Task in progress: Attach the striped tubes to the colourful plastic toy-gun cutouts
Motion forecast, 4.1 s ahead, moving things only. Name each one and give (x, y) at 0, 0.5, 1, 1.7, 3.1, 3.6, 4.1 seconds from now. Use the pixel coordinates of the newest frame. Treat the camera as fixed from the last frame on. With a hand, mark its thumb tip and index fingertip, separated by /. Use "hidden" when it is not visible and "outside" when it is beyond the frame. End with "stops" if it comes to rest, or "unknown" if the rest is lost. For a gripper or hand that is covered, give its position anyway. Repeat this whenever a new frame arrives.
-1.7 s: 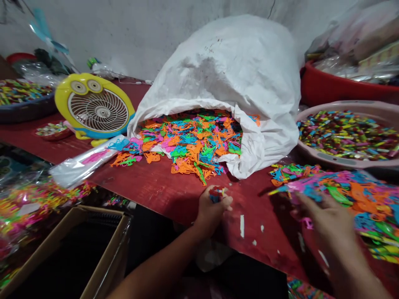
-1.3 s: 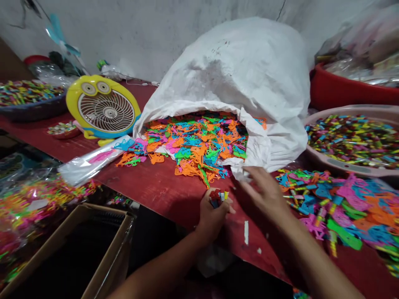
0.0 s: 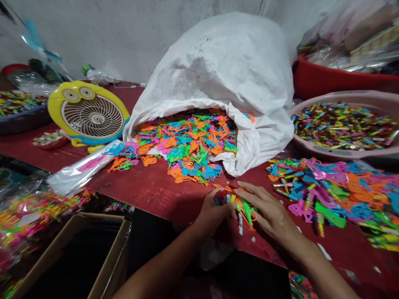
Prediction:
bunch of striped tubes: (223, 199) (226, 197) (229, 200) (228, 202) (209, 192) (214, 195) (224, 196)
orange and green toy-gun cutouts: (247, 211) (256, 195) (260, 199) (256, 198) hidden hidden hidden
orange toy-gun cutouts: hidden (230, 190) (230, 190) (230, 190) (230, 190) (238, 209) hidden
left hand: (238, 203)/(230, 203) (244, 201)/(238, 201) (241, 204)/(233, 202) (242, 206)/(235, 199) (223, 191)/(219, 187) (227, 194)/(222, 196) (237, 198)/(233, 197)
right hand: (250, 206)/(237, 191) (255, 205)/(253, 206) (254, 209)/(255, 214) (250, 207)/(252, 211) unknown

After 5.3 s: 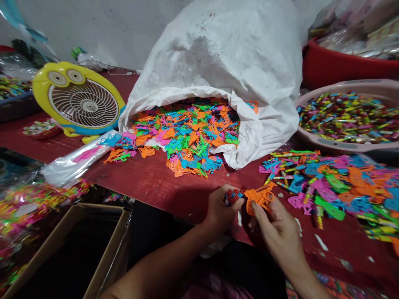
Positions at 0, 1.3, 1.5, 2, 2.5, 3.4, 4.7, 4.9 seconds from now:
bunch of striped tubes: (232, 197) (213, 190) (212, 189) (212, 189) (224, 192) (227, 195) (211, 195) (212, 193)
blue toy-gun cutouts: (211, 164) (211, 164) (209, 165) (228, 179) (244, 206) (252, 200) hidden hidden
orange toy-gun cutouts: hidden hidden hidden (212, 173) (212, 173) (212, 173) (209, 174) (219, 176)
left hand: (244, 200)/(240, 198) (224, 188)/(219, 189) (224, 188)/(220, 188) (223, 187)/(219, 185) (242, 195)/(235, 197) (241, 200)/(236, 200) (225, 194)/(222, 192) (227, 193)/(222, 191)

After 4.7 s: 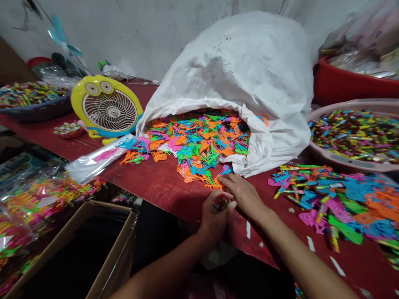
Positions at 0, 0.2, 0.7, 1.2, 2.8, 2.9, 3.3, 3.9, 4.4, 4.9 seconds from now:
bunch of striped tubes: (221, 203) (221, 201) (235, 198) (233, 200) (222, 197) (222, 198) (220, 197) stops
orange toy-gun cutouts: (218, 182) (228, 185) (254, 194) (264, 201) hidden hidden hidden hidden hidden hidden
green and orange toy-gun cutouts: hidden (231, 179) (231, 179) (231, 179) (231, 179) (231, 179) (229, 178) (230, 186) (238, 207) (244, 197)
left hand: (235, 203)/(231, 200) (237, 202)/(231, 200) (252, 200)/(246, 200) (249, 203)/(242, 202) (237, 197)/(233, 195) (236, 197)/(234, 196) (234, 195)/(232, 190) (231, 194)/(223, 188) (231, 193)/(229, 192) (233, 192)/(228, 192)
right hand: (227, 187)/(218, 179) (236, 191)/(230, 183) (251, 203)/(245, 202) (257, 212)/(256, 213) unknown

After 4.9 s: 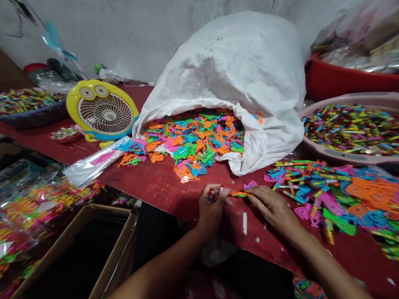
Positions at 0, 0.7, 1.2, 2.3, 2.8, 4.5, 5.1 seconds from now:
bunch of striped tubes: (214, 194) (223, 195) (225, 197) hidden (226, 194) (217, 186) (211, 183)
green and orange toy-gun cutouts: (239, 194) (258, 195) (251, 195) hidden hidden hidden hidden
pink and blue toy-gun cutouts: (251, 185) hidden hidden (252, 205) (259, 192) hidden hidden
left hand: (228, 189)/(224, 190) (237, 194)/(234, 193) (239, 198)/(235, 196) unknown
right hand: (251, 197)/(246, 196) (255, 199)/(254, 204) (248, 199)/(248, 205) (266, 206)/(248, 195) (265, 196)/(261, 197) (289, 161)/(288, 155) (221, 166)/(216, 161)

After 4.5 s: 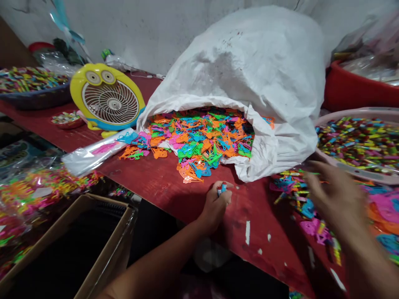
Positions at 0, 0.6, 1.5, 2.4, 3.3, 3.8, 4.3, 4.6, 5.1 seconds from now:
bunch of striped tubes: (222, 190) (216, 187) (232, 197) (240, 208) (243, 210) (247, 213) (206, 198) (208, 198) (224, 200)
orange and blue toy-gun cutouts: hidden (227, 165) (250, 201) (263, 204) (267, 207) (264, 206) hidden hidden hidden
orange and green toy-gun cutouts: hidden hidden (219, 174) (219, 174) (219, 174) (219, 174) (219, 174) (216, 175) (236, 190)
left hand: (232, 190)/(232, 187) (225, 182)/(223, 185) (243, 195)/(241, 205) (246, 212)/(245, 214) (250, 213)/(251, 212) (256, 215)/(257, 220) (217, 192)/(216, 196) (218, 192)/(217, 195) (232, 197)/(236, 196)
right hand: (305, 174)/(303, 166) (227, 169)/(222, 164) (254, 209)/(250, 217) (256, 211)/(261, 209) (258, 214)/(257, 217) (259, 212)/(255, 218) (286, 190)/(282, 175) (224, 180)/(213, 172) (239, 199)/(237, 186)

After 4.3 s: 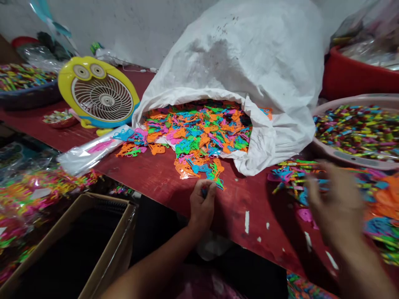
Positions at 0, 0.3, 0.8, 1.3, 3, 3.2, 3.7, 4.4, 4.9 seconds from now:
bunch of striped tubes: (204, 191) (206, 191) (223, 192) (235, 194) hidden hidden hidden hidden hidden
orange and green toy-gun cutouts: (216, 169) (214, 169) (234, 182) (268, 200) hidden hidden hidden hidden hidden
pile of toy guns with tubes attached: (355, 198) (355, 198) (355, 198) (355, 198) (355, 198) outside outside (379, 221) (379, 221)
left hand: (215, 185)/(215, 189) (216, 185)/(216, 188) (230, 189)/(234, 188) (245, 193)/(249, 191) (216, 187)/(221, 178) (219, 180)/(223, 173) (286, 197)/(293, 192) (296, 154)/(303, 147) (258, 146)/(269, 146)
right hand: (283, 179)/(279, 166) (222, 174)/(211, 166) (237, 191)/(235, 179) (263, 199)/(265, 201) (309, 184)/(308, 170) (273, 184)/(272, 173) (302, 192)/(299, 177) (320, 191)/(311, 175) (309, 169)/(294, 163)

